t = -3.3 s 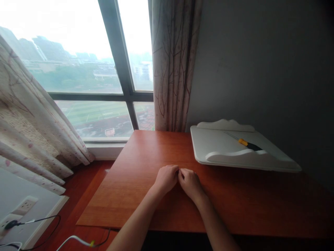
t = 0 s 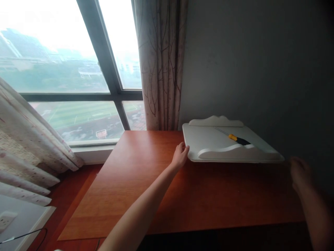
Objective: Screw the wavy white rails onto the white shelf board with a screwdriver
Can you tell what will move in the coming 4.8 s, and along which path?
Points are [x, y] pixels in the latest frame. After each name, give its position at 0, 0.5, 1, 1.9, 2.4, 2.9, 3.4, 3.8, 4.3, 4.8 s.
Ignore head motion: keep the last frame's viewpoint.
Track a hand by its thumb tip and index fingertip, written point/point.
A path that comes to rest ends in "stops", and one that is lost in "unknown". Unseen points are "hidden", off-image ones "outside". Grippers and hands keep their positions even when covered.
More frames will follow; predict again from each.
white shelf board with wavy rails and casters: [228, 142] [225, 141] [216, 146] [176, 158] [170, 160] stops
yellow and black screwdriver: [234, 138] [234, 138] [234, 138] [234, 138] [234, 138] [177, 153] [229, 153] [234, 170] [233, 173] [234, 176]
left hand: [188, 147]/[186, 143] [188, 145]/[186, 139] [178, 148]/[175, 143] [124, 169]/[124, 160] [116, 171]/[116, 162] stops
right hand: [292, 158]/[291, 158] [280, 156]/[276, 157] unknown

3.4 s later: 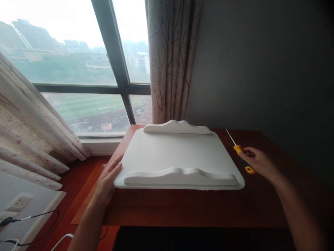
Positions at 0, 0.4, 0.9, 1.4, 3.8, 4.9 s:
yellow and black screwdriver: [241, 153] [243, 170] [242, 173] [243, 176] [247, 190] [247, 190]
left hand: [125, 163]/[124, 155] [124, 164]/[124, 155] [124, 163]/[124, 155] [124, 163]/[124, 155] [128, 146]/[127, 137] [115, 150]/[113, 145]
right hand: [238, 153]/[239, 154] [240, 169]/[242, 171] [238, 172]/[239, 172] [238, 174]/[238, 172] [230, 151]/[225, 142] [235, 158]/[231, 148]

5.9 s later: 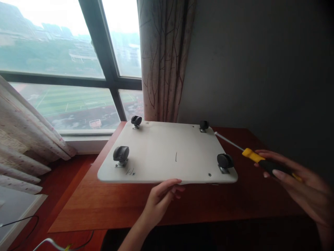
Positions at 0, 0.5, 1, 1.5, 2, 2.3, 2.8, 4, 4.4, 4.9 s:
yellow and black screwdriver: [256, 157] [251, 162] [248, 160] [246, 166] [238, 159] [236, 156] [234, 156] [230, 154] [233, 155] [234, 154]
right hand: [271, 169]/[265, 154] [270, 153]/[270, 143] [263, 152]/[264, 140] [260, 159]/[258, 150] [248, 149]/[246, 134] [254, 146]/[247, 128] [249, 146]/[235, 131] [241, 149]/[228, 133] [241, 142]/[232, 132] [239, 141]/[234, 134]

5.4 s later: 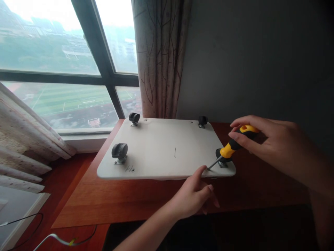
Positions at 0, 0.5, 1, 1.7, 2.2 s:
yellow and black screwdriver: [231, 148] [233, 147] [235, 149] [237, 149] [240, 151]
left hand: [214, 188]/[207, 167] [214, 180]/[209, 168] [212, 181]/[210, 169] [209, 177]/[208, 168] [211, 182]/[213, 172]
right hand: [233, 133]/[232, 128] [238, 136]/[238, 128] [241, 137]/[240, 132] [246, 144]/[239, 133] [247, 146]/[242, 134]

